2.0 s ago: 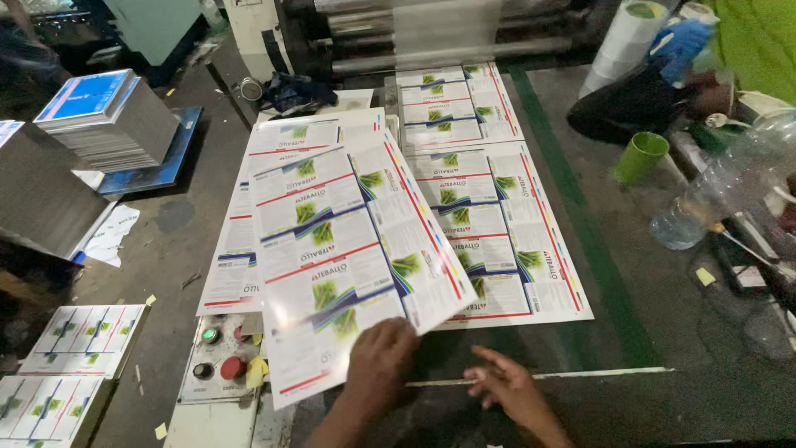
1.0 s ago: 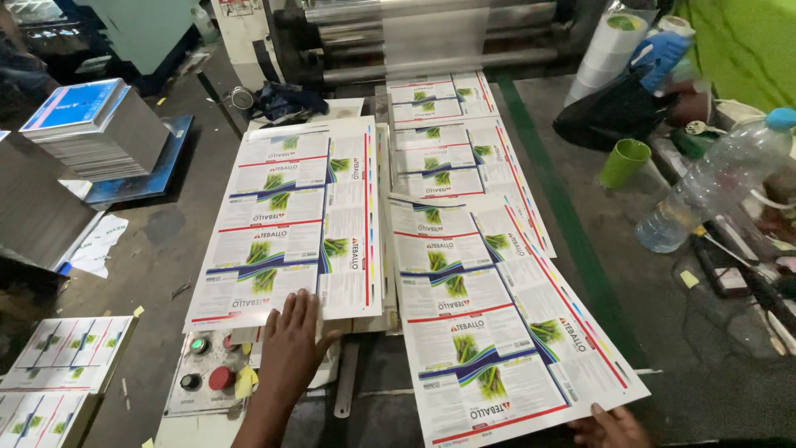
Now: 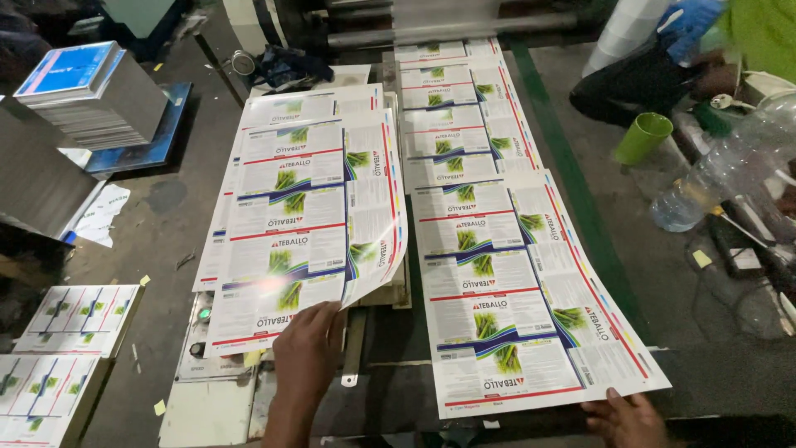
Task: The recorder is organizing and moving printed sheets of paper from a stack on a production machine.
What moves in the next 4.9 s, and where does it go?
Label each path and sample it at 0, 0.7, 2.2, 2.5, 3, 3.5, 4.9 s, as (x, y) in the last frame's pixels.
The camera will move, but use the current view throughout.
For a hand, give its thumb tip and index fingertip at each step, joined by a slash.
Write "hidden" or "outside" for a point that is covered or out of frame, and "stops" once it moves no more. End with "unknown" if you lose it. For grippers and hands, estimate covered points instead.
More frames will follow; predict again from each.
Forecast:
printed label sheet: (522, 286) (505, 265) (465, 143) stops
printed label sheet: (308, 227) (327, 224) (467, 277) (507, 280) (510, 296) (512, 286) (466, 137)
printed label sheet: (305, 109) (305, 109) (305, 109) (305, 109) (305, 109) (290, 181) (364, 259)
left hand: (340, 314)/(337, 305) (332, 314)/(327, 306) (338, 294)/(331, 274) (341, 305)/(321, 275) (331, 289)/(317, 264) (293, 250)/(293, 244) (432, 357)/(434, 334)
right hand: (613, 392)/(610, 380) (583, 372)/(577, 367) (571, 362)/(570, 346) (612, 369)/(613, 344) (620, 382)/(621, 359) (604, 398)/(609, 376) (490, 365)/(482, 344)

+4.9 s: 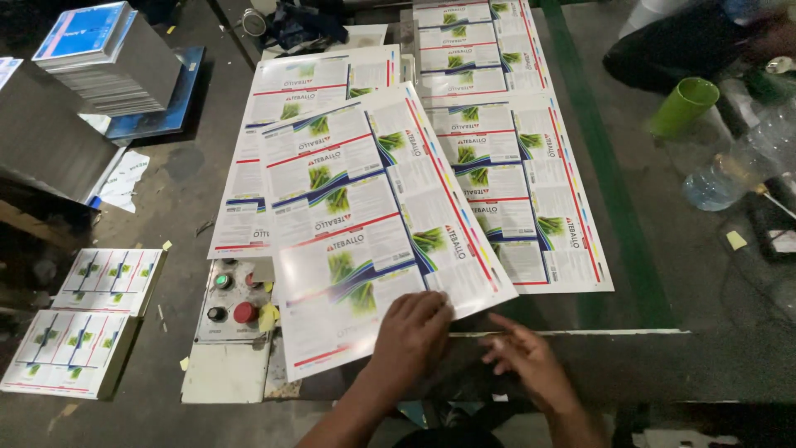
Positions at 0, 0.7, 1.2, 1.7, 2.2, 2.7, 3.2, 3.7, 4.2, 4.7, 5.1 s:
printed label sheet: (373, 230) (465, 258) (532, 267) (536, 271) (542, 262) (524, 244) (506, 112) stops
printed label sheet: (305, 90) (305, 90) (305, 90) (299, 150) (326, 190) (323, 194) (336, 211) (393, 246) (470, 266) (521, 267) (535, 274)
printed label sheet: hidden hidden hidden (329, 68) (329, 68) (329, 68) (329, 68) (329, 68) (329, 68) (329, 68) (317, 150)
left hand: (444, 331)/(447, 308) (349, 259)/(341, 234) (349, 268)/(340, 244) (315, 220)/(313, 214) (361, 288)/(359, 277) (363, 291)/(361, 278) (385, 306)/(381, 294) (458, 353)/(451, 326) (359, 261)/(355, 245) (356, 272)/(344, 242) (336, 240)/(335, 228)
right hand: (504, 339)/(497, 318) (574, 338)/(571, 325) (628, 369)/(630, 356) (628, 373)/(633, 359) (628, 372)/(637, 360) (594, 346)/(596, 336) (576, 343)/(582, 330) (496, 337)/(488, 322) (596, 350)/(590, 341) (637, 375)/(631, 366) (642, 379)/(640, 370)

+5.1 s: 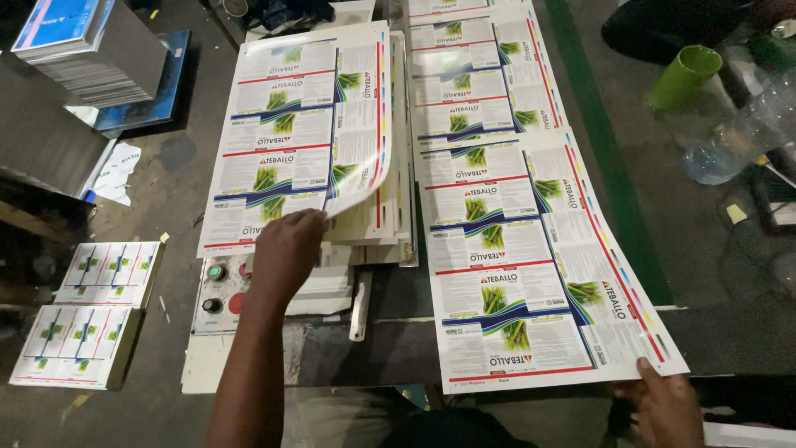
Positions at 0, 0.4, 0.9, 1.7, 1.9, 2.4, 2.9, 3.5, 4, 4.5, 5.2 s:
printed label sheet: (532, 259) (534, 254) (523, 247) (485, 70) stops
printed label sheet: (302, 139) (306, 163) (313, 180) (324, 194) (352, 217) (403, 247) (491, 245) (536, 255) (535, 251) (520, 244) (487, 79)
printed label sheet: (371, 218) (371, 218) (371, 218) (371, 218) (371, 218) (371, 218) (371, 218) (302, 140) (302, 160) (315, 177) (327, 182)
left hand: (329, 231)/(327, 219) (340, 252)/(337, 244) (356, 270)/(352, 267) (379, 291)/(375, 280) (427, 309)/(424, 301) (439, 322)/(432, 300) (353, 253)/(351, 239) (342, 247)/(336, 233) (341, 250)/(335, 245) (362, 273)/(360, 268) (366, 281)/(364, 271)
right hand: (643, 360)/(641, 350) (642, 360)/(640, 348) (626, 355)/(626, 344) (593, 325)/(601, 313) (527, 323)/(522, 306) (525, 321)/(519, 306) (614, 330)/(610, 316) (643, 353)/(642, 343) (649, 356)/(646, 347) (622, 353)/(622, 346) (598, 320)/(618, 305)

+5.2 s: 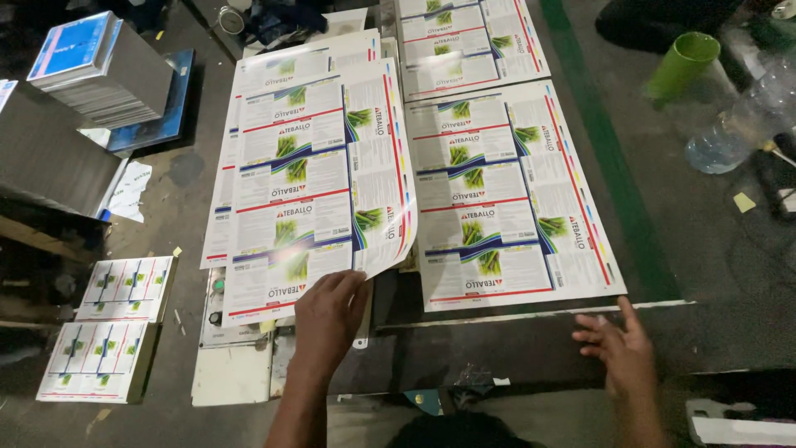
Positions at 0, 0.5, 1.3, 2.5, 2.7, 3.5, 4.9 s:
printed label sheet: (317, 190) (383, 237) (525, 249) (529, 255) (516, 249) (463, 82) (463, 82)
printed label sheet: (305, 57) (305, 57) (305, 57) (302, 182) (304, 182) (322, 214) (537, 250)
left hand: (363, 286)/(360, 276) (469, 345)/(460, 324) (356, 272)/(327, 232) (354, 265)/(350, 260) (355, 267)/(351, 261) (409, 299)/(405, 290) (343, 255)/(328, 232)
right hand: (600, 313)/(620, 297) (479, 327)/(472, 310) (645, 343)/(642, 331) (638, 357)/(635, 347) (622, 355)/(619, 346) (563, 324)/(562, 308) (644, 351)/(634, 348)

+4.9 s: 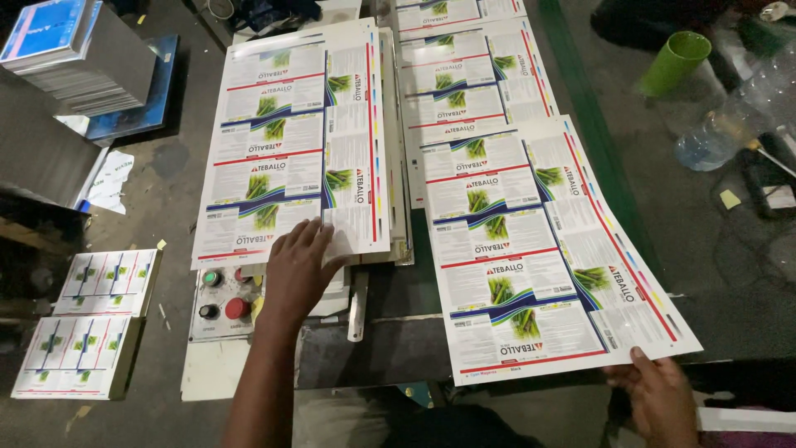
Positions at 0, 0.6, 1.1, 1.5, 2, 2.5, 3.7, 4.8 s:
printed label sheet: (537, 249) (535, 252) (530, 251) (517, 236) outside stops
printed label sheet: (295, 143) (283, 146) (307, 195) (307, 193) (309, 194) (373, 234) (536, 247) (522, 246)
printed label sheet: hidden (295, 53) (295, 53) (295, 53) (295, 53) (295, 53) (291, 142) (301, 181)
left hand: (339, 252)/(324, 228) (315, 224)/(313, 219) (362, 265)/(357, 261) (361, 265)/(356, 262) (364, 277)/(360, 265) (456, 334)/(449, 306) (325, 233)/(321, 228) (354, 270)/(349, 269)
right hand: (635, 348)/(626, 345) (632, 352)/(625, 345) (624, 352)/(618, 344) (594, 340)/(587, 338) (573, 332)/(576, 318) (481, 318)/(472, 313) (641, 343)/(633, 337) (624, 349)/(617, 343)

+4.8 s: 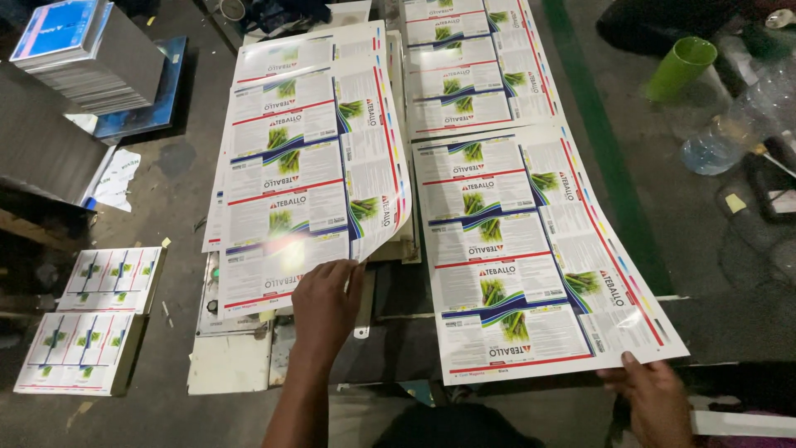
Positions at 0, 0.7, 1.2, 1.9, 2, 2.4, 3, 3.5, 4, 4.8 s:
printed label sheet: (529, 249) (507, 201) (469, 60) stops
printed label sheet: (311, 180) (303, 186) (355, 224) (493, 220) (506, 223) (533, 240) (537, 238) (538, 239) (516, 219) (507, 161)
printed label sheet: (308, 47) (308, 47) (308, 47) (308, 47) (308, 47) (286, 125) (291, 123) (290, 140) (267, 159) (357, 212)
left hand: (360, 270)/(355, 269) (355, 275)/(352, 266) (451, 315)/(446, 303) (355, 261)/(343, 230) (357, 267)/(336, 224) (342, 252)/(333, 232) (325, 225)/(323, 219) (339, 255)/(334, 254) (341, 265)/(337, 262) (463, 320)/(455, 305)
right hand: (628, 355)/(621, 348) (591, 298)/(588, 291) (498, 315)/(489, 291) (596, 309)/(595, 297) (605, 317)/(604, 305) (626, 338)/(625, 326) (628, 343)/(629, 332) (633, 346)/(632, 340) (602, 319)/(599, 313) (484, 329)/(474, 313)

